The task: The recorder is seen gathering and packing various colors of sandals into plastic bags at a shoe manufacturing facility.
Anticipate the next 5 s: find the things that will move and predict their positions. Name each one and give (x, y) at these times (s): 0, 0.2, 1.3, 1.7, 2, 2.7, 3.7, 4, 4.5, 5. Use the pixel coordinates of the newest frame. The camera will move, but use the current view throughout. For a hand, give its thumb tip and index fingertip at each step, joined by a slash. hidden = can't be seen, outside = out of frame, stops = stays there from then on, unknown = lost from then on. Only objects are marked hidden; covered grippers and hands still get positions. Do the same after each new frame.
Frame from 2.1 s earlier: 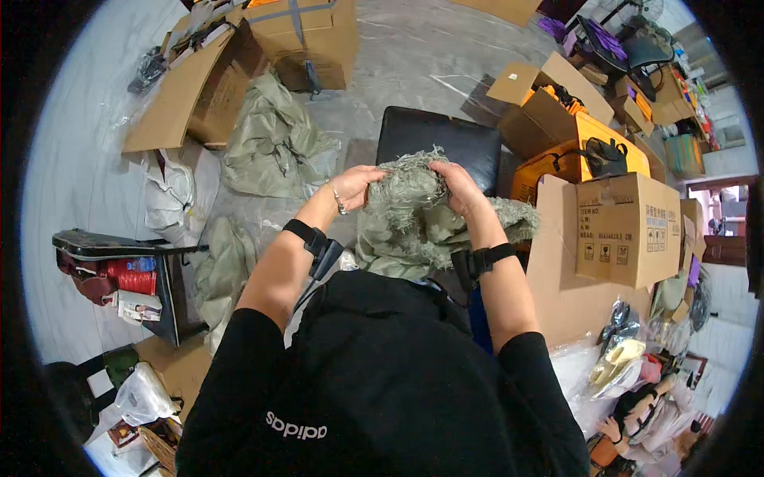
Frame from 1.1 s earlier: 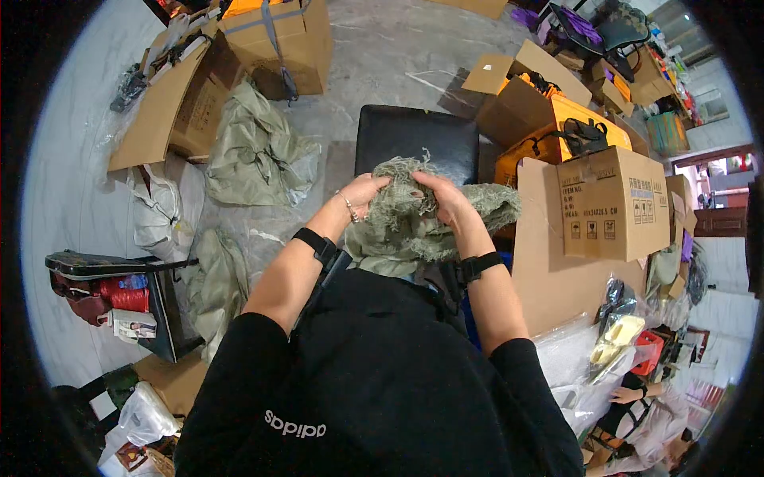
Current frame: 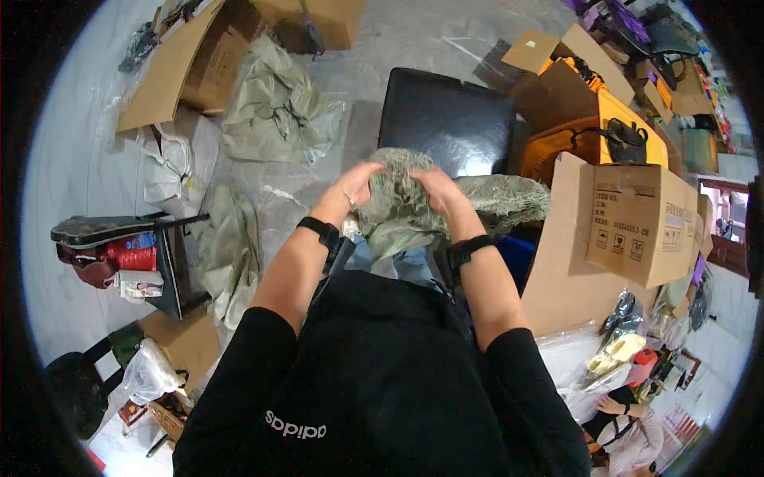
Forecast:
green woven sack: (412, 205) (406, 201) (432, 193) (419, 185) (417, 197) (450, 244) (443, 247) stops
left hand: (382, 164)/(395, 167) (373, 152)/(382, 155) (373, 189)/(369, 172) (348, 205)/(349, 205) (342, 198)/(344, 194) (435, 412)/(454, 414) unknown
right hand: (403, 169)/(398, 168) (399, 156)/(396, 150) (474, 226)/(477, 223) (371, 258)/(390, 242) (350, 253)/(357, 237) (391, 338)/(401, 329) (307, 337)/(306, 336) (336, 345)/(337, 345) (318, 338)/(320, 338) (346, 361)/(345, 360)

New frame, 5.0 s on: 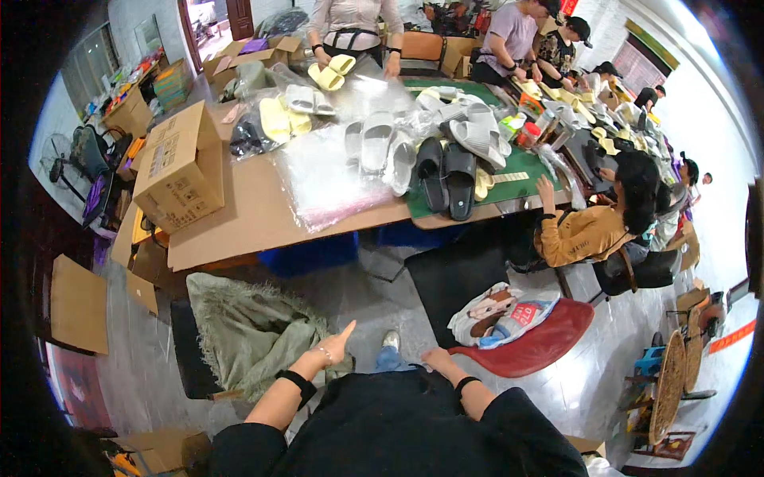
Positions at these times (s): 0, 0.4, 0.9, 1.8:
left hand: (341, 349)/(354, 321) (331, 340)/(333, 337) (333, 312)/(334, 313) (318, 244)/(323, 245)
right hand: (421, 358)/(427, 357) (433, 322)/(434, 326) (428, 318)/(429, 322) (597, 209)/(597, 192)

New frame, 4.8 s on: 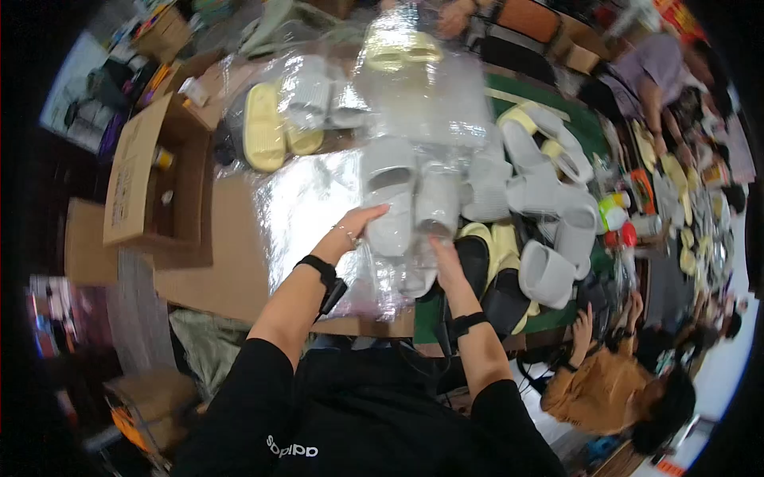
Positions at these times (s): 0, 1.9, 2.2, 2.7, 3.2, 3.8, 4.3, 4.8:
green woven sack: (209, 346) (230, 348) (243, 352) (216, 360) (218, 378) (196, 353) stops
bagged light gray sandals: (412, 203) (250, 377) (245, 383) (252, 378) (255, 358) hidden hidden hidden
pair of black sandals: (489, 284) (489, 284) (489, 284) (489, 284) (489, 284) (489, 284) (504, 305) (490, 295)
left hand: (386, 206)/(389, 215) (278, 372)/(265, 362) (316, 399)/(315, 395) (330, 429)/(331, 421) (299, 422)/(299, 417) (279, 321)/(283, 313) (347, 315)/(344, 281) (335, 316)/(332, 281)
right hand: (431, 237)/(434, 236) (272, 368)/(282, 356) (266, 368)/(278, 362) (275, 360)/(282, 345) (290, 365)/(290, 354) (427, 355)/(439, 339) (491, 329)/(507, 328) (473, 290)/(482, 299)

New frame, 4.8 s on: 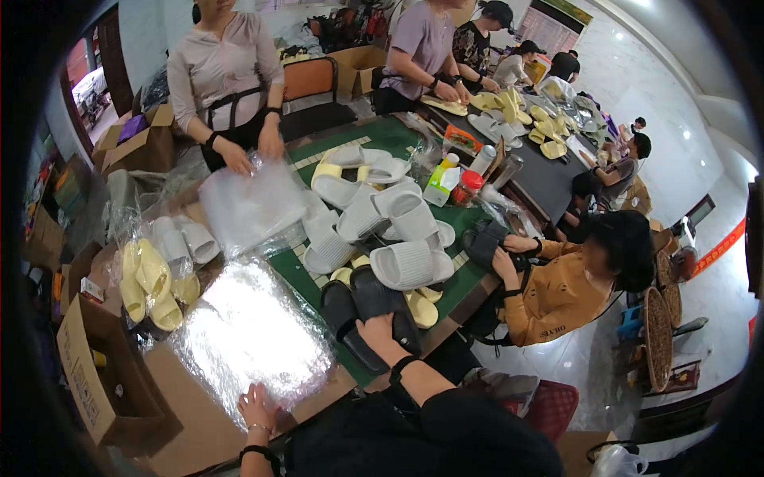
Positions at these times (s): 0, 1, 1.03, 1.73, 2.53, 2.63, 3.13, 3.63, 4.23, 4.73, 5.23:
pair of black sandals: (368, 316) (342, 351) (348, 349) (350, 379) (303, 370) (308, 352) (263, 374) (222, 406) (183, 394) stops
clear plastic bag: (253, 337) (253, 337) (253, 337) (252, 333) (230, 342) (234, 345) (207, 384) (203, 416) (183, 404) (188, 409) (188, 409)
pair of light gray sandals: (409, 264) (409, 264) (409, 264) (409, 264) (409, 264) (409, 264) (409, 264) (409, 264) (409, 264) (409, 257) (337, 267)
left hand: (280, 410)/(259, 385) (275, 401)/(269, 381) (274, 398)/(269, 380) (276, 359)/(276, 345) (275, 383)/(278, 358) (288, 388)/(292, 364) (256, 399)/(250, 375) (275, 442)/(273, 421) (212, 446)/(209, 435) (278, 409)/(277, 398) (279, 392)/(270, 374)
right hand: (355, 322)/(370, 323) (358, 354)/(359, 339) (363, 352)/(363, 337) (365, 383)/(363, 375) (305, 382)/(301, 371) (303, 377)/(301, 368) (260, 391)/(261, 378) (219, 415)/(214, 405) (255, 429)/(250, 421) (413, 271)/(444, 259) (337, 265)/(346, 257)

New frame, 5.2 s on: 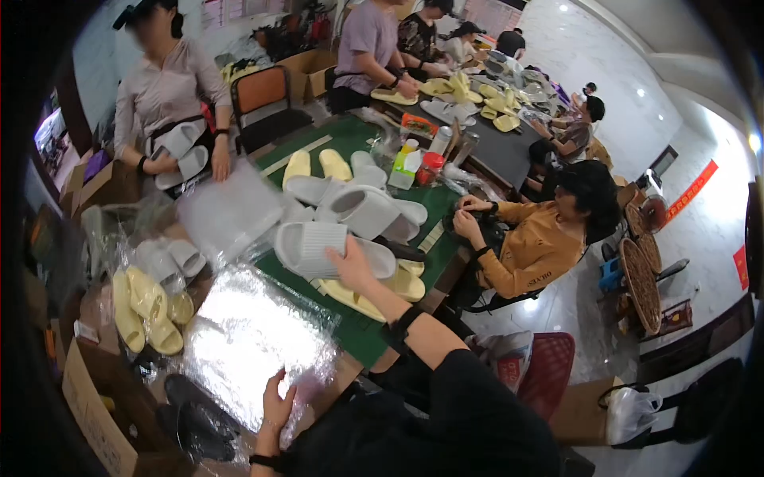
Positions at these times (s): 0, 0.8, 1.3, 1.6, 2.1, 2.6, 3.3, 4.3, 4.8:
pair of light gray sandals: (332, 249) (259, 357) (263, 352) (260, 351) (322, 319) (364, 393) (325, 384) (233, 386) (204, 416)
clear plastic bag: (260, 340) (260, 340) (260, 340) (260, 340) (260, 340) (260, 340) (258, 340) (239, 358) (210, 400)
left hand: (293, 387)/(282, 370) (267, 386)/(258, 388) (283, 368)/(281, 365) (290, 367)/(280, 367) (296, 401)/(273, 374) (284, 378)/(279, 363) (303, 367)/(299, 348) (264, 408)/(258, 401) (261, 448)/(247, 442)
right hand: (330, 249)/(337, 241) (273, 339)/(268, 328) (280, 332)/(276, 322) (270, 346)/(264, 329) (342, 315)/(333, 303) (391, 391)/(383, 379) (321, 390)/(322, 384) (256, 369)/(260, 364) (217, 394)/(225, 393)

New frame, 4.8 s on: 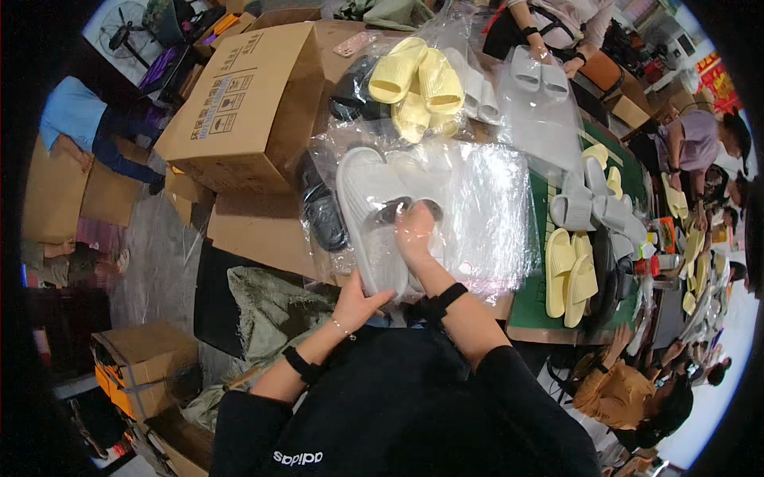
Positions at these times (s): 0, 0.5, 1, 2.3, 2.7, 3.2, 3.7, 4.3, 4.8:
pair of light gray sandals: (388, 215) (355, 196) (353, 175) (342, 170) stops
clear plastic bag: (388, 205) (363, 196) (350, 179) (333, 182) stops
single black sandal: (615, 284) (615, 284) (615, 284) (617, 286) (556, 269) (504, 271) (504, 271) (526, 264) (521, 332)
single black sandal: (613, 275) (613, 275) (613, 275) (613, 275) (613, 275) (526, 256) (514, 254) (539, 262) (536, 323)
left hand: (392, 290)/(378, 270) (321, 277)/(317, 263) (294, 268)/(290, 262) (439, 272)/(457, 257) (438, 233)/(409, 216) (470, 236)/(469, 204) (468, 252)/(476, 222) (423, 284)/(444, 255) (435, 286)/(456, 264)
right hand: (403, 210)/(409, 216) (361, 206)/(364, 209) (348, 177)/(358, 171) (604, 305)/(625, 304) (548, 291)/(581, 279) (543, 278)/(550, 270) (538, 255)/(535, 260) (545, 271)/(549, 262) (541, 339)/(549, 334)

